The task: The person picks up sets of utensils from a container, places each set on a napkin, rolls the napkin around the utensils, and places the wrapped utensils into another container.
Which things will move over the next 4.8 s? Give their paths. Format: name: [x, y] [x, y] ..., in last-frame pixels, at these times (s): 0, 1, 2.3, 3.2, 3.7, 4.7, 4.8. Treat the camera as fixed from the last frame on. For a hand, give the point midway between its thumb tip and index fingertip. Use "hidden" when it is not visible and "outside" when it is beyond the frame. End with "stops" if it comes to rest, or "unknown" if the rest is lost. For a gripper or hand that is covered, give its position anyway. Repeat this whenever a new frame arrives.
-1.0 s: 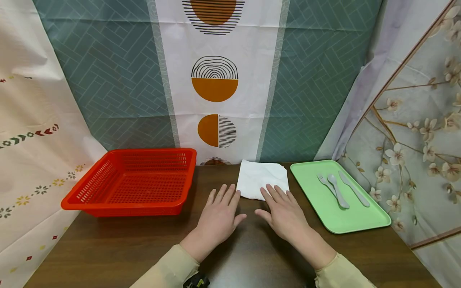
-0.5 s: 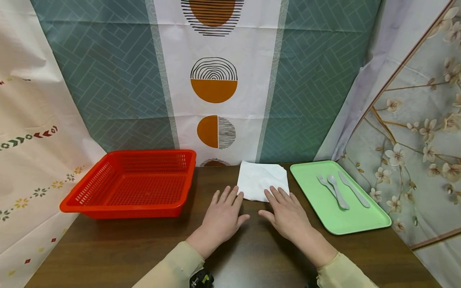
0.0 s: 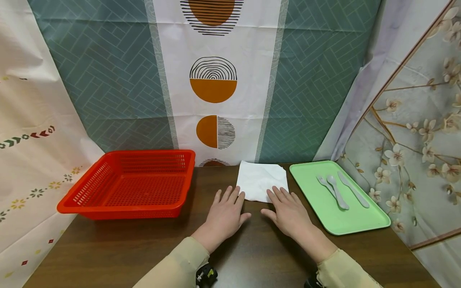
white paper napkin: [262, 182] [262, 182] [257, 191] [254, 198] [253, 207] [244, 210] [243, 211]
left hand: [245, 205] [251, 209] [244, 212] [237, 220] [230, 224] [224, 226] [226, 223]
right hand: [264, 202] [266, 208] [260, 219] [254, 222] [256, 220] [249, 225] [249, 225]

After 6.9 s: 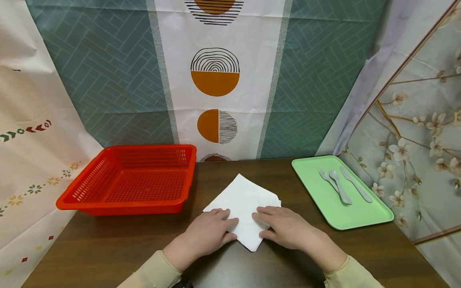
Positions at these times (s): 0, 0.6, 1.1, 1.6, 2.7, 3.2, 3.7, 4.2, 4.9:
right hand: [256, 225] [256, 221] [263, 218] [271, 214] [292, 199] [301, 196] [308, 194] [315, 194] [323, 191]

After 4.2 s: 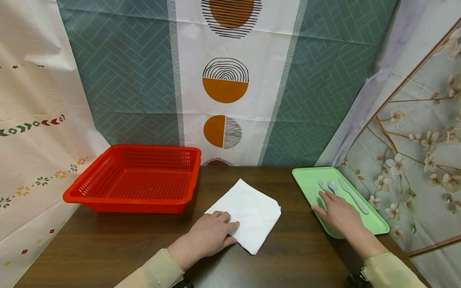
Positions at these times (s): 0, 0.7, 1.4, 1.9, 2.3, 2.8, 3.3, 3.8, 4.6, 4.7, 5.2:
gray plastic spoon: [336, 192] [336, 192] [337, 193] [336, 195] [334, 196] [334, 195] [332, 194] [329, 192] [317, 188] [315, 188] [306, 187]
right hand: [315, 201] [322, 199] [333, 200] [339, 203] [339, 204] [338, 202] [336, 201] [331, 197] [318, 192] [316, 191] [308, 191]

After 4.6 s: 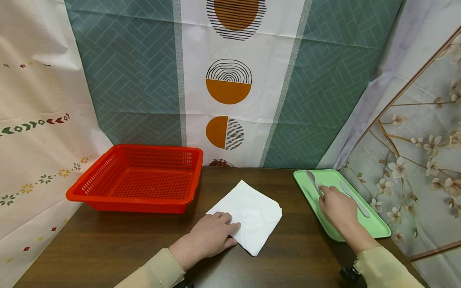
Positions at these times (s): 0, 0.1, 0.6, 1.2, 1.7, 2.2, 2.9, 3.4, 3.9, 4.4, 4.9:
gray plastic spoon: [319, 190] [317, 190] [308, 189] [296, 188] [288, 189] [279, 189] [270, 191] [262, 192] [256, 197] [255, 200] [255, 203]
right hand: [320, 194] [317, 193] [309, 193] [297, 192] [288, 192] [280, 193] [269, 194] [261, 196] [255, 199] [253, 202] [252, 203]

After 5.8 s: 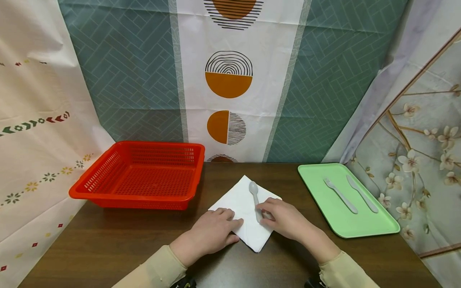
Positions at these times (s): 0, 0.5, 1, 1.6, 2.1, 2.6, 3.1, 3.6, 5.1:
gray plastic spoon: [256, 201] [255, 200] [250, 199] [245, 196] [244, 195] stops
right hand: [257, 216] [256, 216] [251, 213] [246, 209] [244, 209] stops

